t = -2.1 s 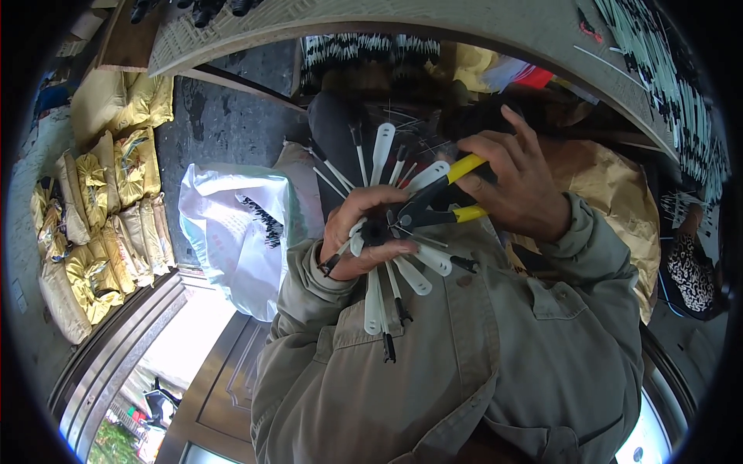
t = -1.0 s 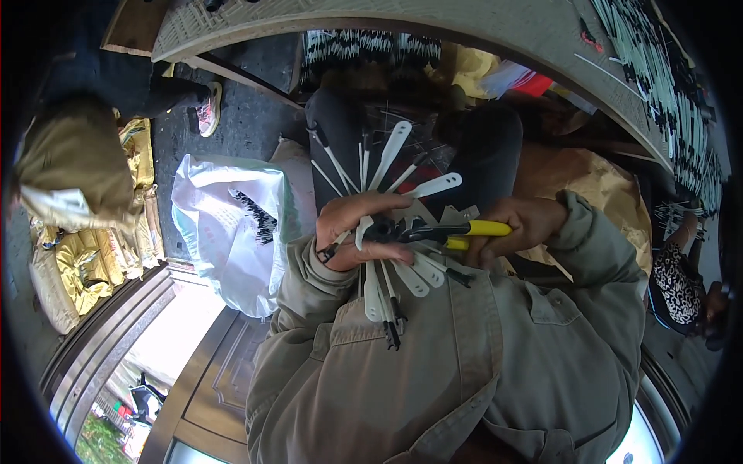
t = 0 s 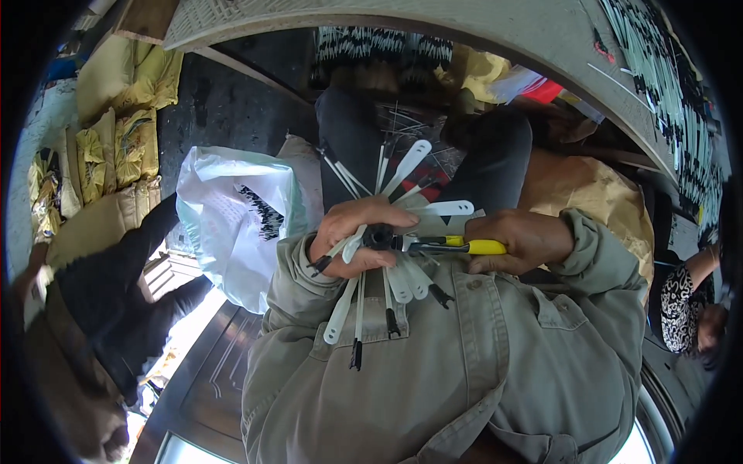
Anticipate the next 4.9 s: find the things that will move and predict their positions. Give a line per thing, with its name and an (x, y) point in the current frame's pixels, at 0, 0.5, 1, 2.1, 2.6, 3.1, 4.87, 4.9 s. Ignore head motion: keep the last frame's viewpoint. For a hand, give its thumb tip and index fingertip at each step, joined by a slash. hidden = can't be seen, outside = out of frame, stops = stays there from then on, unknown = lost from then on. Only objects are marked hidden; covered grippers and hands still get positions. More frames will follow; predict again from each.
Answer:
yellow-handled cutting pliers: (447, 245) (441, 223) (430, 220) (434, 222) (433, 224) (436, 223) (425, 212) (425, 212)
left hand: (391, 281)/(405, 219) (399, 285)/(407, 204) (389, 277)/(400, 202) (399, 276)/(401, 205) (400, 273)/(397, 204) (402, 273)/(396, 205) (406, 248)/(395, 195) (406, 248)/(394, 195)
right hand: (474, 280)/(478, 263) (480, 233)/(474, 205) (454, 220)/(457, 201) (468, 220)/(469, 196) (457, 224)/(458, 205) (454, 227)/(451, 204) (438, 210)/(437, 194) (438, 210)/(436, 193)

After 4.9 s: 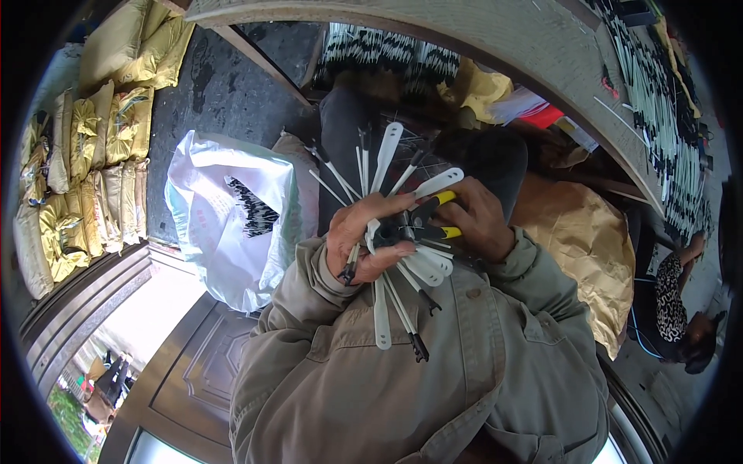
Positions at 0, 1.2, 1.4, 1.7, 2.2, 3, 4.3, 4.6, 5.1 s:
yellow-handled cutting pliers: (426, 222) (428, 222) (432, 221) (436, 219) (439, 223) (438, 232) (425, 228) (418, 232) (457, 236)
white umbrella rib assembly with black hub: (387, 232) (389, 234) (389, 236) (387, 235) (391, 233) (379, 248) (374, 240) (382, 238) (382, 248)
left hand: (414, 253)/(404, 201) (417, 255)/(405, 199) (419, 259)/(408, 200) (417, 263)/(407, 197) (422, 253)/(416, 196) (409, 289)/(405, 214) (403, 283)/(397, 205) (415, 277)/(405, 206) (398, 296)/(411, 229)
right hand: (438, 221)/(439, 204) (446, 215)/(436, 190) (449, 214)/(447, 193) (457, 213)/(454, 195) (456, 226)/(464, 209) (473, 221)/(470, 209) (458, 223)/(449, 208) (425, 240)/(422, 221) (492, 260)/(476, 252)

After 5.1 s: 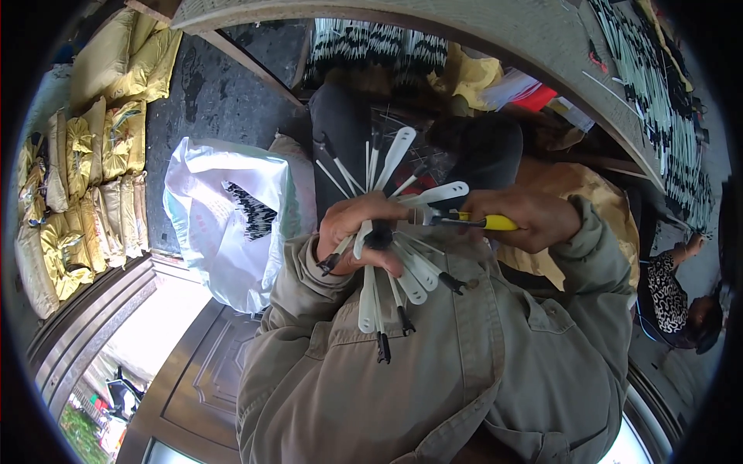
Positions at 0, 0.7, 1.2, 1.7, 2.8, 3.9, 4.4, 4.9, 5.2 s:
yellow-handled cutting pliers: (455, 218) (472, 219) (459, 210) (575, 41) (567, 32) stops
white umbrella rib assembly with black hub: (380, 235) (393, 237) (389, 221) (365, 143) outside hidden hidden hidden hidden
left hand: (400, 283)/(407, 213) (399, 292)/(421, 215) (409, 268)/(407, 207) (365, 170)/(363, 140) unknown
right hand: (493, 241)/(475, 233) (513, 237)/(496, 212) (500, 227)/(487, 205) (570, 64)/(585, 50) outside outside outside outside outside

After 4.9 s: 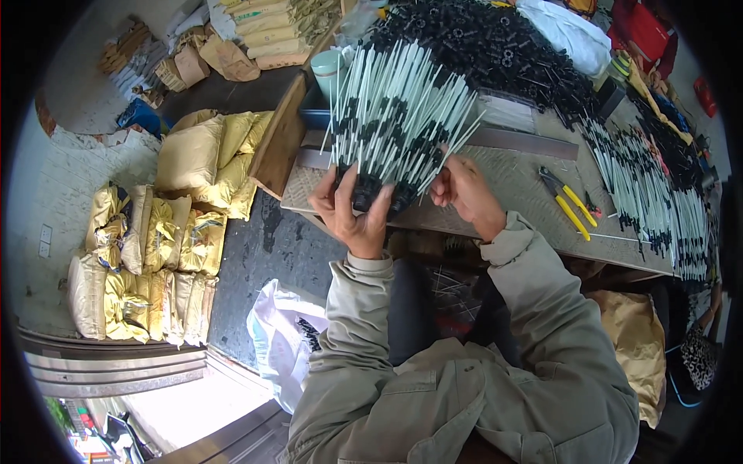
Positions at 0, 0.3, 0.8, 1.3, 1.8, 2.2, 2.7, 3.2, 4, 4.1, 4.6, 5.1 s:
bundle of white and black umbrella rib assemblies: (391, 125) (406, 133) stops
white plastic tie strap: hidden hidden hidden hidden hidden hidden hidden (541, 289) (430, 352) (415, 342) (422, 335) (414, 113)
left hand: (389, 186)/(352, 167) (365, 190)/(336, 164) (338, 94)/(334, 108) (270, 136)/(272, 120) (398, 308)/(382, 284) (405, 312)/(384, 287) (411, 307)/(389, 283) (432, 315)/(427, 289) (387, 359)/(411, 358) (332, 347)/(355, 336) (372, 325)/(402, 317) (327, 96)/(325, 112)
right hand: (448, 147)/(441, 182) (458, 163)/(445, 185) (470, 176)/(456, 185) (482, 248)/(461, 252) (545, 271)/(540, 273) (538, 253)/(539, 251) (547, 271)/(549, 270) (538, 310)/(538, 308) (491, 311)/(460, 309) (517, 323)/(482, 320) (440, 330)/(412, 332) (499, 148)/(482, 161)

